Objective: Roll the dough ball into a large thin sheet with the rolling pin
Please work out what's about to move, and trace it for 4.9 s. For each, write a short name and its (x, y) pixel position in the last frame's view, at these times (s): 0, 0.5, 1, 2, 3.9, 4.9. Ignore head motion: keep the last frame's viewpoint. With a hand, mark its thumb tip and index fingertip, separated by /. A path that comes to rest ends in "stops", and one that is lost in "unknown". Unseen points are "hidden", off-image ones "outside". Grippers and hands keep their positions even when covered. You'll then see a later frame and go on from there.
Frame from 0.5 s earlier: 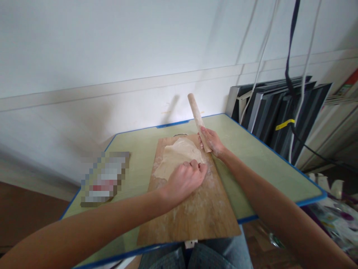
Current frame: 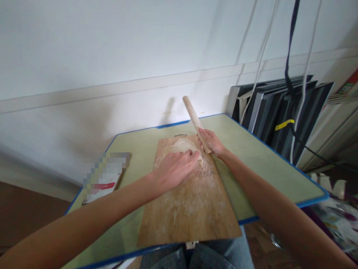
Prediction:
sheet of dough: (180, 149) (180, 151) (167, 147) (177, 167) (186, 181) (188, 181)
left hand: (188, 161)/(193, 159) (188, 162)/(187, 162) (170, 133)/(165, 138) (181, 138)/(174, 142) (164, 125)/(154, 133) (201, 151)/(192, 148)

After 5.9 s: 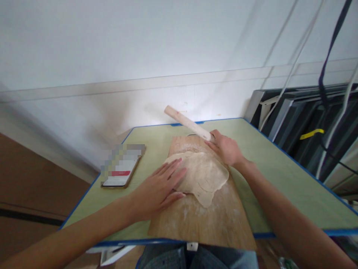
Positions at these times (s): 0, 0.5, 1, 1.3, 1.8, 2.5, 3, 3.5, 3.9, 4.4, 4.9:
wooden rolling pin: (194, 128) (190, 163) (185, 157) (186, 155) (186, 150) (186, 148) (188, 158) (188, 152) (187, 148) (186, 147) (188, 157)
left hand: (184, 195)/(188, 171) (174, 172)/(175, 163) (181, 163)/(177, 150) (181, 160)/(176, 145) (179, 154)/(176, 139) (179, 149)/(176, 140) (185, 180)/(177, 156) (182, 154)/(178, 146) (180, 143)/(177, 138) (178, 142)/(175, 141) (181, 166)/(174, 161)
right hand: (206, 141)/(209, 139) (207, 165)/(205, 158) (192, 150)/(191, 143) (188, 144)/(187, 139) (186, 135)/(193, 140) (190, 136)/(193, 139) (198, 153)/(198, 153) (195, 141)/(193, 139) (188, 135)/(190, 130) (189, 134)/(192, 133) (197, 153)/(202, 155)

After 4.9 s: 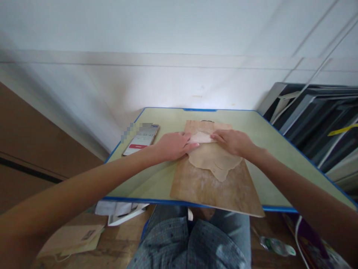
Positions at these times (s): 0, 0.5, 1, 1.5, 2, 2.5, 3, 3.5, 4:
wooden rolling pin: (202, 138) (205, 151) (206, 147) (203, 142) (200, 139) (206, 146) (206, 147) (204, 145) (202, 145)
left hand: (197, 145)/(188, 141) (198, 161)/(190, 153) (201, 152)/(197, 139) (197, 137)/(193, 132) (194, 127)/(190, 134) (201, 151)/(193, 143) (198, 160)/(195, 151) (191, 167)/(204, 147) (196, 157)/(204, 142)
right hand: (212, 135)/(214, 139) (221, 156)/(221, 143) (215, 144)/(213, 134) (205, 129)/(202, 123) (206, 121)/(205, 120) (221, 136)/(215, 132) (221, 136)/(214, 130) (204, 129)/(197, 122) (192, 127)/(186, 120)

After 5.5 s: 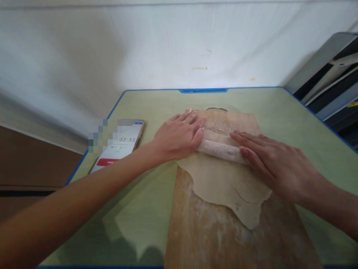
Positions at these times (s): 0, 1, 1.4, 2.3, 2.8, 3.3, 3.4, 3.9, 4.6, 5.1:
wooden rolling pin: (218, 150) (217, 144) (215, 156) (208, 133) (206, 127) (203, 122) (202, 122) (203, 140) (203, 136) (199, 122)
left hand: (203, 130)/(204, 119) (209, 127)/(203, 121) (201, 154)/(191, 139) (202, 122)/(195, 122) (203, 109)/(194, 120) (198, 103)/(193, 110) (199, 103)/(192, 112) (210, 149)/(198, 132) (207, 137)/(196, 126) (198, 103)/(190, 113)
right hand: (241, 154)/(231, 137) (234, 161)/(231, 139) (233, 157)/(230, 135) (208, 112)/(207, 108) (208, 95)/(210, 107) (208, 89)/(207, 99) (209, 95)/(209, 100) (226, 131)/(220, 127) (219, 120)/(212, 116) (210, 102)/(206, 102)

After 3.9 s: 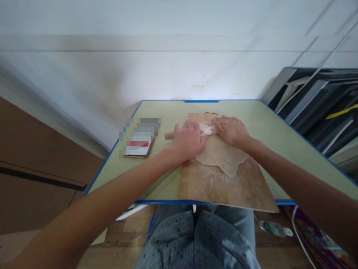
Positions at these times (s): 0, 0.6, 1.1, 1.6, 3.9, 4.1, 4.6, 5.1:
wooden rolling pin: (200, 131) (201, 129) (198, 122) (197, 121) (232, 137) (231, 142) (224, 135) (227, 147)
left hand: (205, 134)/(197, 125) (203, 127)/(196, 122) (197, 107)/(191, 116) (195, 106)/(191, 111) unknown
right hand: (215, 124)/(213, 124) (211, 118)/(207, 117) (205, 107)/(203, 109) unknown

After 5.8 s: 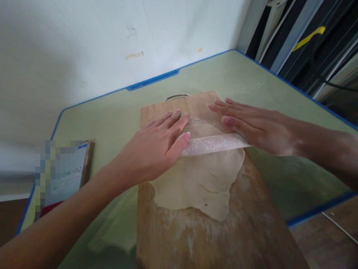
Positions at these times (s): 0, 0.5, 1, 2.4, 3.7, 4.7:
wooden rolling pin: (205, 145) (199, 131) (201, 151) (206, 123) (206, 137) (198, 104)
left hand: (187, 133)/(187, 118) (186, 128)/(186, 117) (201, 155)/(194, 135) (203, 69)/(196, 93) (193, 120)/(189, 123) (190, 71)/(184, 87)
right hand: (226, 123)/(210, 109) (207, 90)/(204, 83) (245, 133)/(228, 123) (228, 113)/(227, 123) (232, 157)/(237, 135) (211, 96)/(210, 97)

